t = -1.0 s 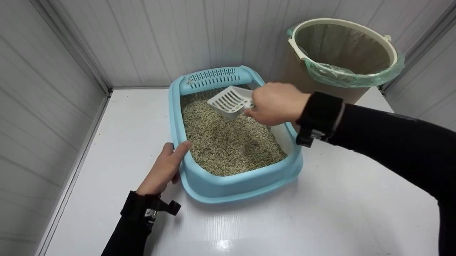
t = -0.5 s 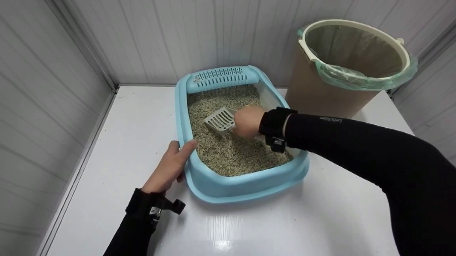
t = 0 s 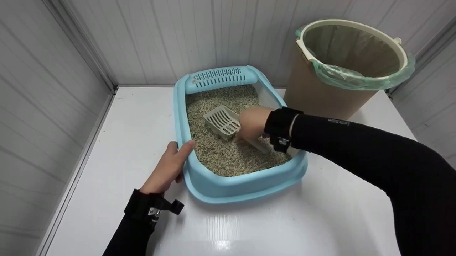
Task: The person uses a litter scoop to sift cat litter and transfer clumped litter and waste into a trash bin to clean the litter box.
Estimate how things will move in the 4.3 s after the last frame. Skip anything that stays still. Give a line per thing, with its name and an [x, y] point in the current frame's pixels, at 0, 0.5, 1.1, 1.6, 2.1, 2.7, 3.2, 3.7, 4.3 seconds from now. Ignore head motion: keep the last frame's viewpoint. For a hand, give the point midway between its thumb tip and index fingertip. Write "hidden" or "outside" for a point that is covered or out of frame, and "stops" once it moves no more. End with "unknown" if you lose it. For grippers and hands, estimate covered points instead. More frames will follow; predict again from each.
blue litter box with litter: [238, 135] [238, 135] [237, 135] [226, 142] [226, 143] [216, 133] [214, 130] [212, 135] [212, 135]
grey slotted litter scoop: [231, 127] [243, 136] stops
left hand: [188, 145] [188, 144] [184, 115] [171, 149] [142, 106] [126, 145] [133, 140] unknown
right hand: [243, 135] [286, 122] [291, 138] [296, 121] [290, 151] [294, 132] [284, 133] [283, 118] [262, 140]

